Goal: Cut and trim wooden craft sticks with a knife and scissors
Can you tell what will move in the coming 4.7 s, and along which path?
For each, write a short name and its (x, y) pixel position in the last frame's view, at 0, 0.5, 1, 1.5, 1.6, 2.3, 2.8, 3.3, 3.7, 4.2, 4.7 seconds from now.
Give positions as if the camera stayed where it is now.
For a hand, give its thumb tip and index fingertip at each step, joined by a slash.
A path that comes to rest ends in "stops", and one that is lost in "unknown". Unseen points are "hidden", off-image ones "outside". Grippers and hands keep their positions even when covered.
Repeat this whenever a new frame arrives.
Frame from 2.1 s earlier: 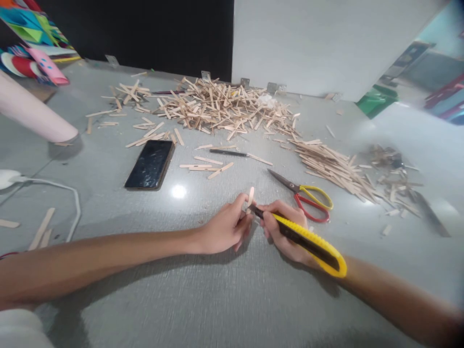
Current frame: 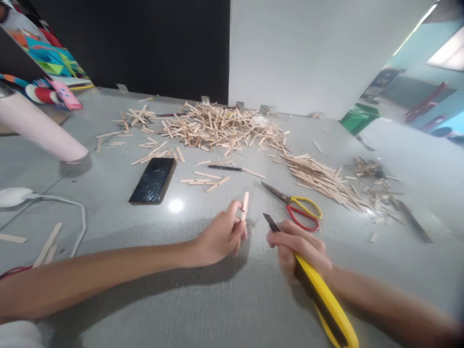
yellow utility knife: (306, 276) (279, 252) stops
red and yellow handled scissors: (289, 201) (289, 199) (280, 193) (284, 252) (279, 254) (274, 256) (289, 250) (294, 250) (297, 254) (292, 252) (291, 249)
wooden craft stick: (244, 208) (253, 178) (241, 192) (221, 203) (220, 203) (216, 214) (239, 186) (234, 181) (234, 176) (237, 180) (238, 182)
left hand: (253, 224)/(247, 222) (239, 179)/(242, 181) (240, 174)/(232, 187) (225, 182)/(209, 202) (224, 185)/(208, 204) (225, 196)/(205, 214) (252, 190)/(256, 178) (245, 190)/(245, 207) (249, 184)/(253, 184) (249, 194)/(256, 189) (247, 195)/(254, 191)
right hand: (282, 239)/(266, 237) (295, 212)/(273, 195) (288, 200)/(292, 202) (295, 277)/(283, 275) (290, 281)/(281, 278) (278, 272)/(282, 279) (276, 261)/(307, 288) (284, 248)/(325, 306) (310, 264)/(312, 308) (291, 259)/(308, 304) (278, 252)/(317, 310)

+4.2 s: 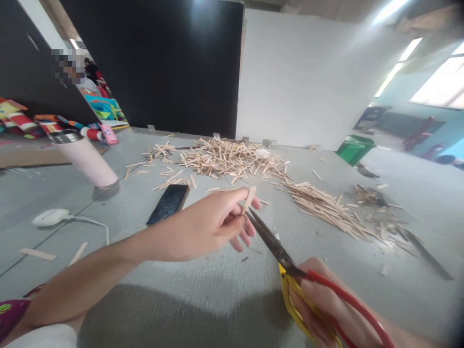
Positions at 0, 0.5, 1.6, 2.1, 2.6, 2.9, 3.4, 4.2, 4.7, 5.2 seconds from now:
red and yellow handled scissors: (293, 272) (292, 269) (288, 269) (288, 261) (287, 259) (287, 262) (283, 258) (282, 261) (281, 257) (277, 250)
wooden craft stick: (246, 207) (246, 208) (242, 211) (242, 208) (243, 203) (243, 207) (238, 211) (238, 214) (239, 212) (234, 195)
left hand: (256, 218)/(261, 214) (254, 219)/(259, 216) (238, 225)/(249, 227) (242, 216)/(255, 220) (249, 214)/(257, 213) (246, 224)/(257, 218) (233, 225)/(248, 227) (233, 226)/(247, 230) (230, 218)/(245, 227) (240, 204)/(245, 205)
right hand: (293, 280)/(314, 332) (282, 274)/(323, 339) (279, 275)/(322, 327) (289, 267)/(311, 308) (296, 262)/(298, 308) (287, 266)/(304, 312) (275, 266)/(311, 304) (275, 267)/(318, 315) (284, 256)/(305, 296) (272, 265)/(291, 268)

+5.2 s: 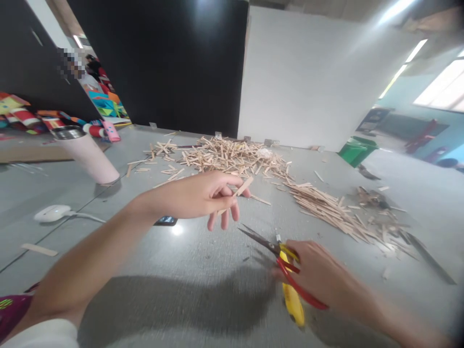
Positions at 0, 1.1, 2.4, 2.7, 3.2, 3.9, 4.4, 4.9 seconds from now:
red and yellow handled scissors: (278, 250) (298, 269) (288, 259) (286, 260) (293, 241) (304, 255) (311, 277) (310, 276)
wooden craft stick: (236, 194) (251, 206) (247, 205) (246, 205) (243, 201) (234, 204) (256, 197) (257, 199)
left hand: (243, 203)/(247, 204) (260, 215)/(257, 211) (249, 221)/(250, 215) (248, 222)/(250, 217) (248, 213)/(249, 213) (251, 190)/(248, 209) (259, 211)/(255, 212) (263, 215)/(258, 212)
right hand: (273, 265)/(292, 269) (300, 276)/(310, 318) (279, 263)/(316, 314) (275, 266)/(315, 320) (290, 240)/(305, 283) (306, 259)/(318, 318) (319, 286)/(315, 317) (322, 290)/(316, 316)

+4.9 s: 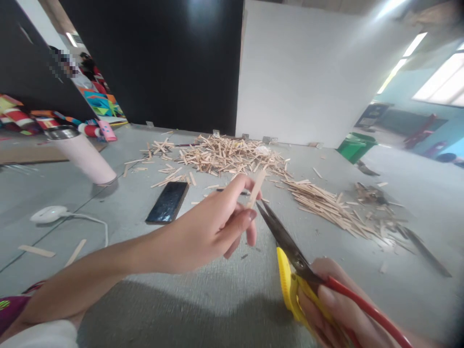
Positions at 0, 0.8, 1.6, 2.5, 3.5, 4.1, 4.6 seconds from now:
red and yellow handled scissors: (307, 273) (306, 266) (300, 268) stops
wooden craft stick: (253, 196) (241, 183) (262, 202) (258, 199) (254, 204) (257, 199) (257, 201)
left hand: (260, 213)/(255, 210) (256, 194)/(242, 201) (253, 183)/(256, 202) (258, 199)/(245, 227) (253, 210)/(245, 228) (256, 201)/(259, 214) (258, 205)/(257, 218)
right hand: (318, 286)/(313, 311) (312, 271)/(320, 325) (296, 278)/(306, 313) (287, 281)/(305, 308) (283, 283)/(320, 316) (285, 283)/(291, 297) (281, 277)/(304, 312)

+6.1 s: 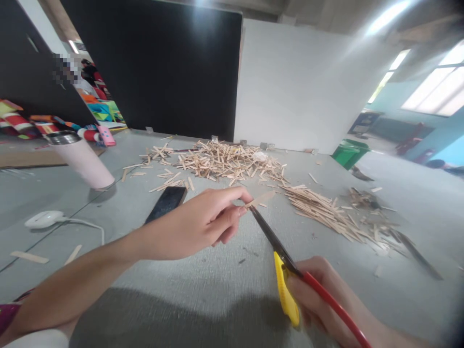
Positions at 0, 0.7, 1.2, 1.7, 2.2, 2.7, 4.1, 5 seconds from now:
red and yellow handled scissors: (295, 270) (294, 270) (294, 273) (285, 277) (286, 275) (290, 271) (294, 275) (290, 273)
wooden craft stick: (253, 204) (252, 205) (249, 209) (240, 218) (239, 218) (243, 211) stops
left hand: (249, 210)/(252, 217) (249, 210)/(254, 216) (245, 217)/(248, 222) (256, 205)/(248, 229) (254, 205)/(247, 230) (249, 215)/(254, 222) (247, 221)/(255, 229) (242, 224)/(256, 227)
right hand: (278, 277)/(300, 318) (276, 276)/(307, 313) (278, 281)/(311, 317) (275, 290)/(288, 303) (272, 293)/(292, 311) (274, 282)/(299, 313) (279, 285)/(297, 309) (276, 289)/(303, 318)

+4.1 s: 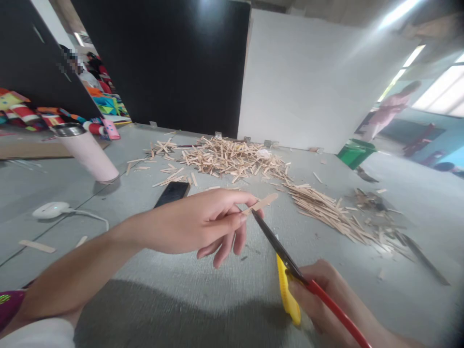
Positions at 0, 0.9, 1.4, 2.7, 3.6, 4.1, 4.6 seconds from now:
yellow utility knife: (284, 277) (284, 277) (284, 277) (284, 277) (272, 251) stops
red and yellow handled scissors: (299, 275) (295, 272) (295, 272) (287, 227) stops
wooden craft stick: (254, 208) (250, 208) (250, 210) (252, 226) (249, 227) (252, 222) (259, 221)
left hand: (252, 218)/(260, 227) (247, 221)/(261, 224) (243, 220)/(261, 224) (258, 228)/(249, 231) (259, 234)/(259, 209) (262, 230)/(260, 221) (258, 228)/(258, 236)
right hand: (283, 284)/(300, 308) (279, 288)/(306, 318) (279, 281)/(307, 316) (278, 256)/(288, 258) (277, 246)/(270, 249) (278, 247)/(270, 250) (278, 247)/(272, 245)

